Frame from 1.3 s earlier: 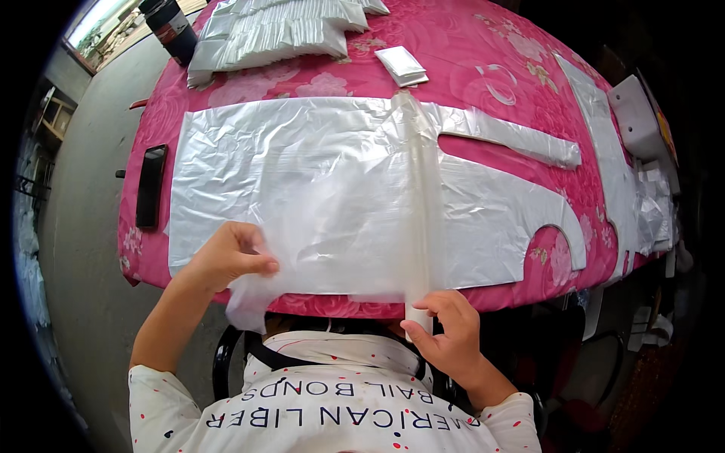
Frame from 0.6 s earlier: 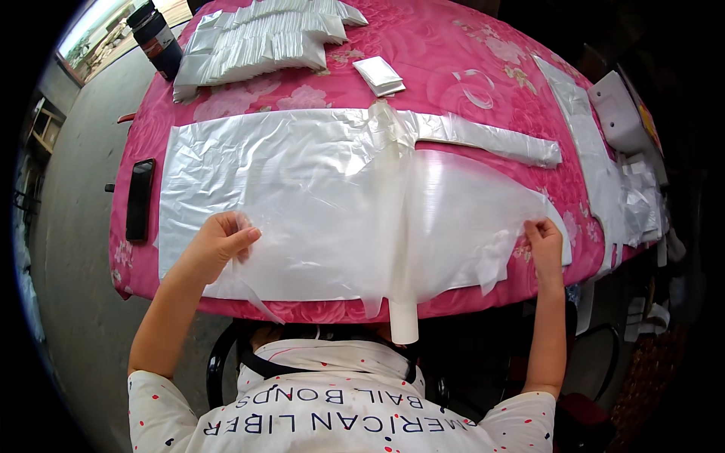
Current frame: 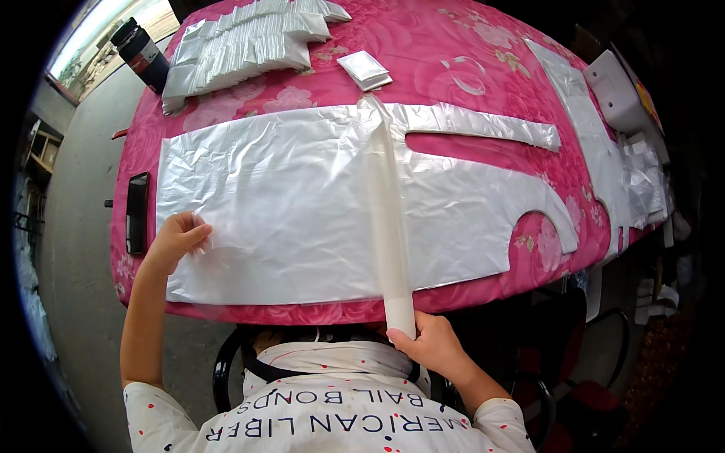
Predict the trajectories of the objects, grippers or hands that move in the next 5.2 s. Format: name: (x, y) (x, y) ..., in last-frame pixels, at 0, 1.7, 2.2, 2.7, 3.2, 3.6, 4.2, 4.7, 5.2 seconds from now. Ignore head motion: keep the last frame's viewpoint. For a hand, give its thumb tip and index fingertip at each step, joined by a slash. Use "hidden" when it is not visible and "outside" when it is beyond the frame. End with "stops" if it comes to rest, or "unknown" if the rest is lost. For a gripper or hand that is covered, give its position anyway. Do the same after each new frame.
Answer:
white plastic pipe: (387, 215) (207, 234) (178, 241) (182, 255) (205, 239) (240, 232) (259, 287) (259, 292) (299, 336)
thin white plastic apron: (300, 210) (202, 223) (177, 224) (176, 237) (203, 223) (242, 207) (263, 259) (267, 249) (356, 199)
left hand: (209, 229)/(203, 232) (144, 310)/(150, 277) (205, 335)/(175, 308) (180, 362)/(230, 324) (227, 362)/(253, 340) (236, 314)/(266, 313) (240, 358)/(273, 360) (235, 364)/(268, 365) (234, 386)/(241, 368)
right hand: (388, 332)/(397, 326) (217, 304)/(194, 261) (155, 252)/(145, 229) (160, 220)/(174, 208) (184, 234)/(194, 210) (214, 258)/(229, 233) (304, 153)/(300, 161) (316, 151)/(321, 156) (403, 104)/(402, 110)

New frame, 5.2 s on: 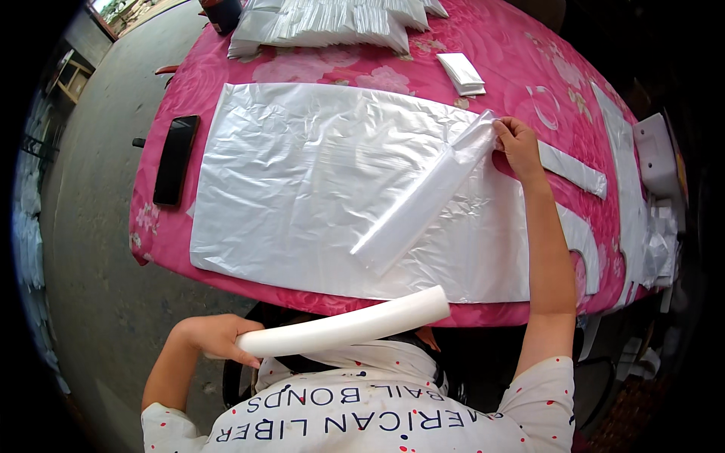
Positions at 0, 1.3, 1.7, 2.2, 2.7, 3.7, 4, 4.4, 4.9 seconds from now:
white plastic pipe: (346, 327) (479, 177) (417, 254) (416, 128) stops
thin white plastic apron: (425, 198) (385, 207) (389, 210) (387, 221) (387, 234) (393, 197) (394, 196) (395, 199) (395, 224)
left hand: (259, 369)/(267, 348) (383, 335)/(396, 286) (367, 314)/(397, 291) (369, 321)/(398, 305) (361, 298)/(387, 270) (385, 255)/(385, 200) (393, 268)/(388, 212) (380, 253)/(387, 203) (370, 270)/(391, 251)
right hand: (495, 121)/(490, 125) (485, 199)/(490, 164) (429, 272)/(416, 243) (426, 142)/(414, 110) (402, 283)/(383, 255) (404, 215)/(410, 233) (404, 226)/(410, 221) (406, 231)/(397, 196) (413, 250)/(401, 237)

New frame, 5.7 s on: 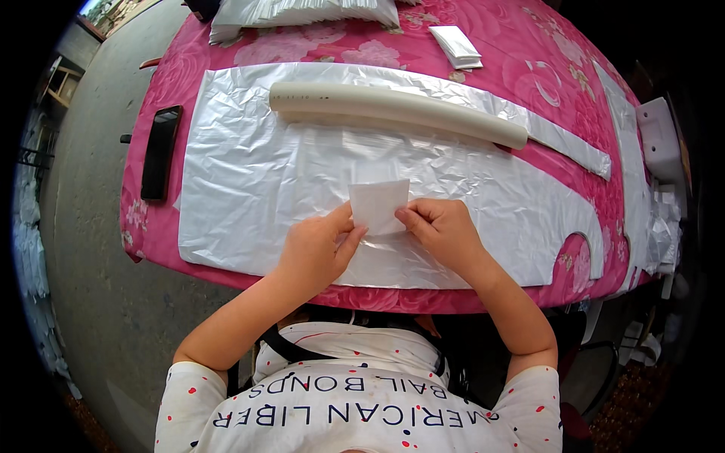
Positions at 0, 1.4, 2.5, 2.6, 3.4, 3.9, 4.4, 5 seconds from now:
white plastic pipe: (401, 109) (401, 109) (401, 109) (401, 109) (422, 137) (461, 204) (475, 219) (486, 209)
thin white plastic apron: (379, 207) (384, 194) (392, 114) (448, 37) (465, 43) stops
thin white plastic apron: hidden hidden hidden hidden (391, 181) (391, 181) (404, 178) (413, 189)
left hand: (359, 234)/(355, 202) (369, 259)/(355, 200) (317, 299)/(314, 273) (327, 298)/(329, 273) (367, 274)/(379, 230) (456, 290)/(471, 238) (468, 301)/(482, 254) (433, 240)/(433, 235)
right hand: (400, 210)/(404, 221) (396, 208)/(399, 185) (418, 112)/(418, 109) (461, 44)/(455, 47) (478, 206)/(487, 172) (531, 232)/(537, 205) (583, 232)/(588, 227) (435, 338)/(437, 291)

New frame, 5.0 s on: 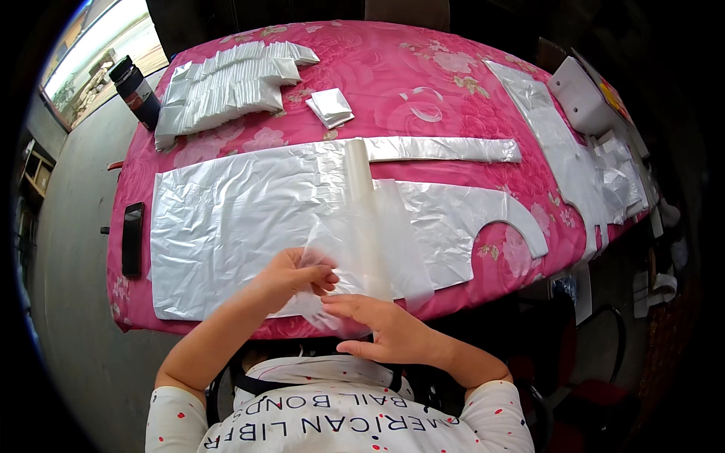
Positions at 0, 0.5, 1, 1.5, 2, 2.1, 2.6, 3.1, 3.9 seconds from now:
white plastic pipe: (369, 232) (371, 246) (373, 255) (364, 246) stops
thin white plastic apron: (328, 238) (294, 238) (287, 234) (285, 231) (280, 229) (278, 230) (279, 221) (274, 233) (273, 232)
left hand: (327, 269)/(332, 267) (196, 253)/(197, 253) (349, 254)/(348, 218) (351, 259)/(347, 222) (356, 267)/(348, 221) (356, 268)/(347, 221) (366, 260)/(359, 221) (360, 268)/(351, 221) (354, 268)/(344, 221)
right hand: (343, 346)/(328, 305) (378, 351)/(387, 344) (379, 357)/(388, 350) (351, 173)/(362, 201) (498, 116)/(492, 104) (500, 91)/(493, 77) (204, 233)/(190, 220) (392, 172)/(384, 132) (476, 175)/(506, 148)

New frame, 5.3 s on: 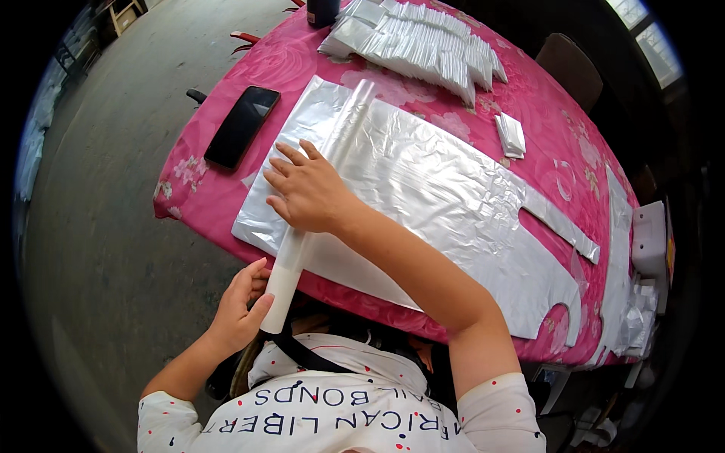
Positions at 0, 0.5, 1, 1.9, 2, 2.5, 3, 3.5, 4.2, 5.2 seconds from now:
white plastic pipe: (316, 195) (321, 198) (400, 219) (373, 283) (372, 283) (362, 284) (377, 334) (446, 265) (454, 268) (478, 182)
thin white plastic apron: (325, 176) (332, 176) (408, 191) (401, 260) (400, 259) (398, 257) (463, 239) (453, 226) (435, 229) (431, 248)
left hand: (270, 298)/(264, 261) (268, 326)/(306, 298) (351, 343)/(365, 319) (326, 328)/(333, 337) (324, 330)/(331, 339) (313, 339)/(318, 341) (293, 345)/(302, 319) (402, 321)/(427, 292) (392, 328)/(419, 301) (391, 332)/(423, 321)
right hand: (273, 201)/(269, 171) (315, 169)/(326, 145) (407, 200)/(377, 165) (481, 189)/(476, 182) (483, 190)/(478, 185) (469, 207)/(465, 212) (535, 200)/(530, 204) (491, 184)/(488, 188) (454, 284)/(462, 251) (475, 194)/(477, 168)

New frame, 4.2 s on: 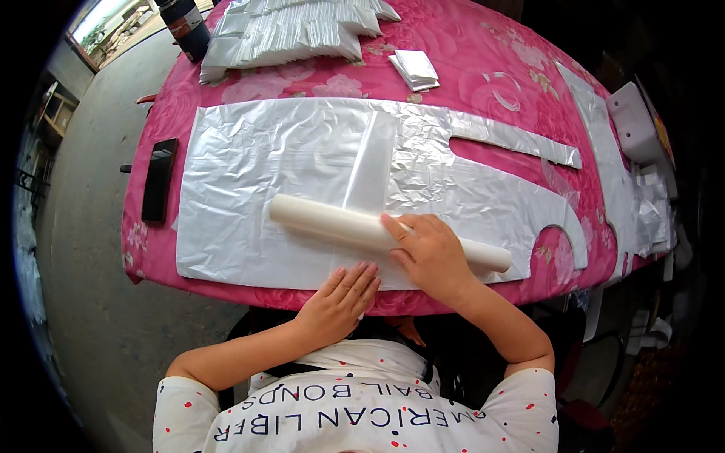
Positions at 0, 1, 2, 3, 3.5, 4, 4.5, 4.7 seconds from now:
white plastic pipe: (390, 233) (387, 132) stops
thin white plastic apron: (366, 198) (368, 220) (370, 224) (372, 195) (365, 235) (363, 216) stops
left hand: (360, 314)/(374, 278) (359, 319)/(386, 298) (355, 249)/(347, 210) (351, 232)/(367, 203) (352, 276)/(360, 246) (348, 239)/(324, 187) (392, 258)/(361, 190) (390, 255)/(359, 188)
right hand: (400, 250)/(391, 213) (392, 145)/(380, 119) (387, 235)/(382, 234) (401, 214)/(378, 193) (385, 253)/(381, 247) (374, 221)/(388, 236) (377, 232)/(391, 236) (403, 244)/(417, 236)

